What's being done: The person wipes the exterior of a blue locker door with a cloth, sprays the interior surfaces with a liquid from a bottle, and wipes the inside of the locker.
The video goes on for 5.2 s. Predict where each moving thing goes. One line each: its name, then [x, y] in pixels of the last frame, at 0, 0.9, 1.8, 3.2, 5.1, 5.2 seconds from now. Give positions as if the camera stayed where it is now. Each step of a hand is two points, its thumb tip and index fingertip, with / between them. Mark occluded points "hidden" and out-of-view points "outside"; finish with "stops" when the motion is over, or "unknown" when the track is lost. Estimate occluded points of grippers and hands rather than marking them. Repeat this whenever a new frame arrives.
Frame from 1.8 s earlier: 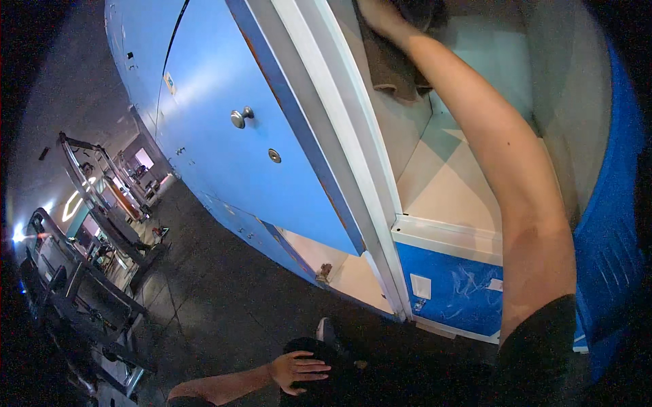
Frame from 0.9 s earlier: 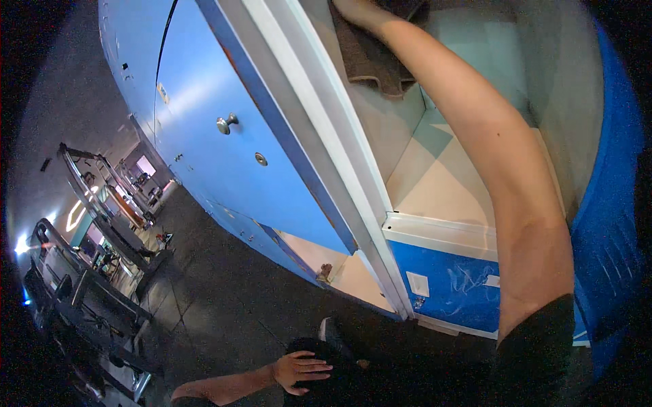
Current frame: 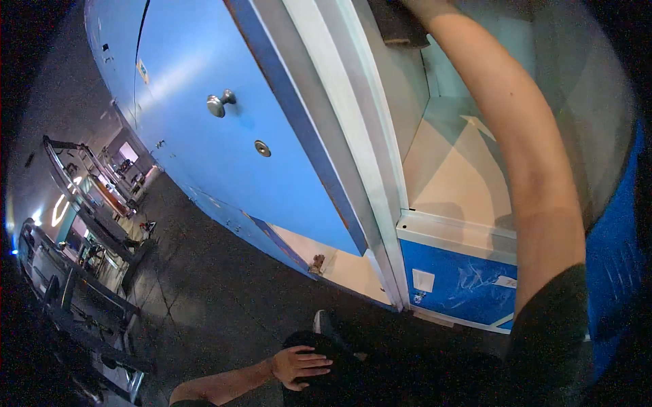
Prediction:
brown cleaning cloth: [397, 20] [390, 27] [398, 26] [414, 22] [373, 16] [394, 19]

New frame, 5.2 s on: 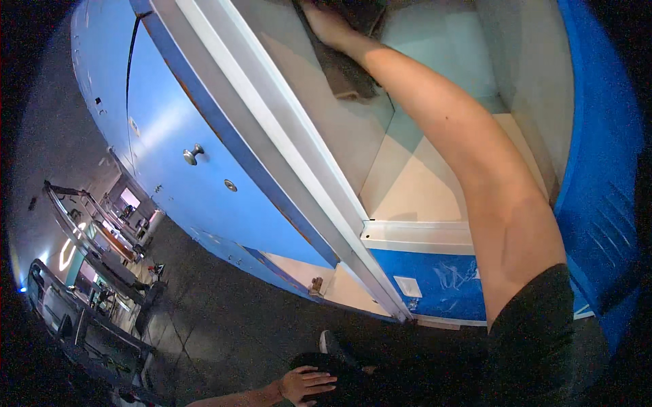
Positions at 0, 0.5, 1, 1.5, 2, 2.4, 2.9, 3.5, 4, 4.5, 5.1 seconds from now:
brown cleaning cloth: [344, 46] [363, 47] [319, 66] [343, 38] [380, 110] [344, 75] [377, 111] [346, 92] [380, 106] [394, 112] [373, 103]
right hand: outside [321, 9]/[323, 8] outside outside [347, 57]/[350, 68] [290, 60]/[305, 60] [342, 63]/[347, 74] [295, 74]/[302, 60] [350, 67]/[360, 68] [371, 73]/[376, 83] [348, 48]/[348, 55]

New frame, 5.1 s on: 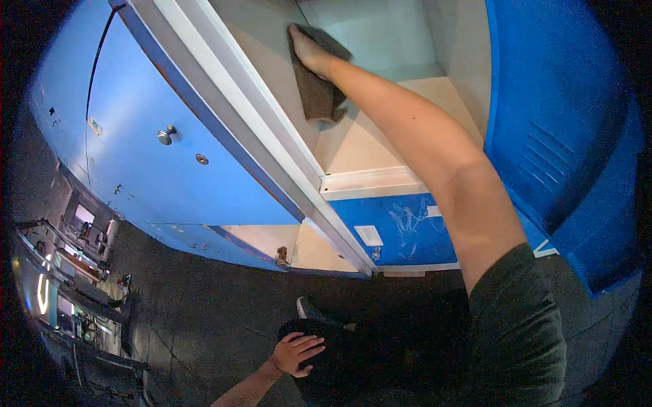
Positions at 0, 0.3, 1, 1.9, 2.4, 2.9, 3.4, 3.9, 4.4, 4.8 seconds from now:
brown cleaning cloth: [320, 73] [339, 65] [339, 71] [338, 57] [333, 81] [351, 99] [341, 99] [297, 81] [336, 85] [290, 52]
right hand: [297, 24]/[296, 30] [314, 34]/[315, 29] [312, 42]/[314, 35] [302, 22]/[308, 20] [318, 38]/[321, 46] [320, 69]/[322, 77] [309, 62]/[308, 73] [267, 50]/[265, 54] [312, 52]/[315, 61] [255, 36]/[248, 43]

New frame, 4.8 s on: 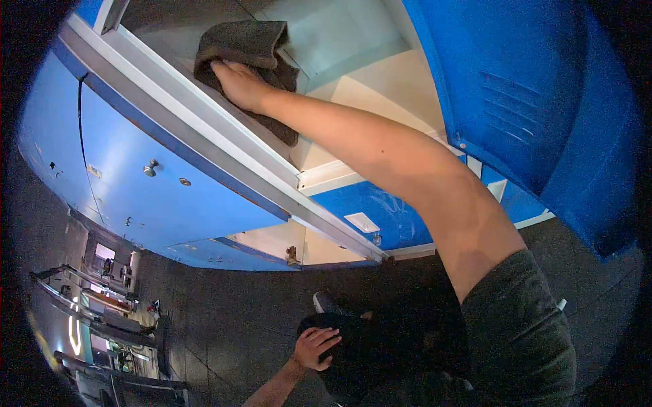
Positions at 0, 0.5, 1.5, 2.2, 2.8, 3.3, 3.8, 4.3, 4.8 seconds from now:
brown cleaning cloth: [250, 69] [241, 62] [309, 79] [244, 54] [301, 74] [216, 39] [302, 73] [320, 84] [339, 114]
right hand: [212, 64]/[211, 70] [177, 68]/[186, 63] [293, 46]/[302, 43] [167, 57]/[172, 51] [270, 57]/[281, 53] [166, 54]/[160, 52] [266, 63]/[272, 54] [300, 87]/[311, 92] [317, 110]/[322, 109]

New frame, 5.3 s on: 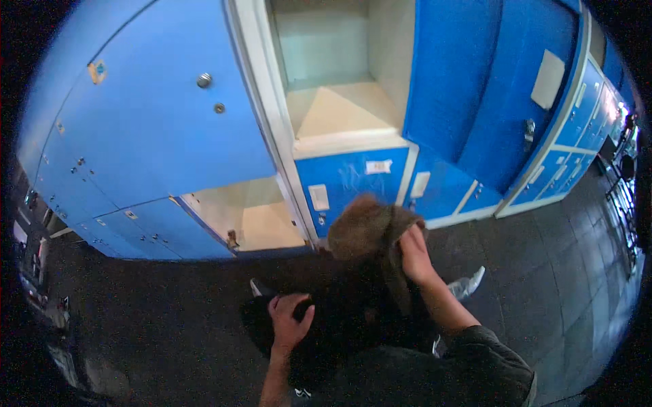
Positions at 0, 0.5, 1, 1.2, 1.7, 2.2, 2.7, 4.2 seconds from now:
brown cleaning cloth: [374, 236] [381, 310] [366, 324] [371, 325] [377, 320] [388, 318] stops
clear spray bottle with white nozzle: [465, 286] [465, 286] [461, 286] [460, 278] [446, 251] [315, 13] [324, 40] [333, 75]
left hand: [313, 309]/[304, 295] [369, 307]/[367, 298] [361, 316]/[361, 309] [371, 314]/[366, 311] [377, 319]/[380, 319] [372, 314]/[372, 310] [374, 319]/[373, 318] [374, 322]/[371, 320]
right hand: [397, 226]/[389, 213] [445, 285]/[444, 279] [446, 288]/[475, 273] [454, 274]/[465, 266] [434, 247]/[436, 237] [300, 16]/[309, 15] [313, 36]/[322, 39] [313, 47]/[322, 50]

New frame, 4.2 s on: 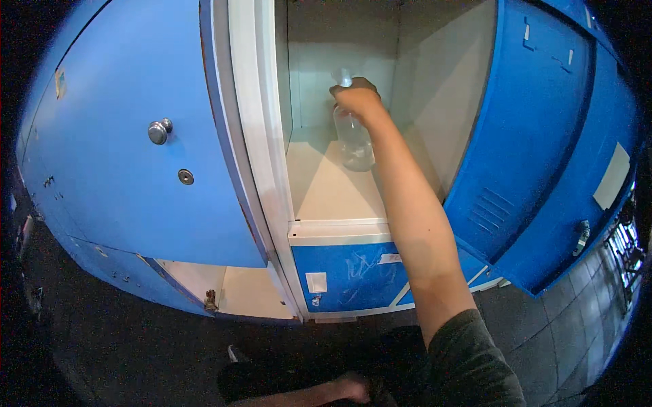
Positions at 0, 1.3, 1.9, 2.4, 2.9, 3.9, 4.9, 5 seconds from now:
brown cleaning cloth: [379, 393] [382, 387] [368, 397] [378, 373] [377, 367] [382, 355] [338, 36] [334, 27]
clear spray bottle with white nozzle: [352, 126] [354, 121] [497, 366] [481, 376] [474, 379] [474, 379] hidden hidden
left hand: [366, 394]/[362, 391] [368, 387]/[372, 381] [363, 393]/[371, 381] [369, 359]/[369, 355] [363, 356]/[372, 351] [398, 321]/[387, 284] [379, 341]/[374, 332] [379, 341]/[374, 331]
right hand: [333, 88]/[343, 92] [345, 76]/[347, 83] [502, 339]/[502, 333] [478, 354]/[481, 351] [441, 389]/[454, 387] [357, 355]/[368, 329] [307, 46]/[322, 32] [302, 36]/[311, 19]

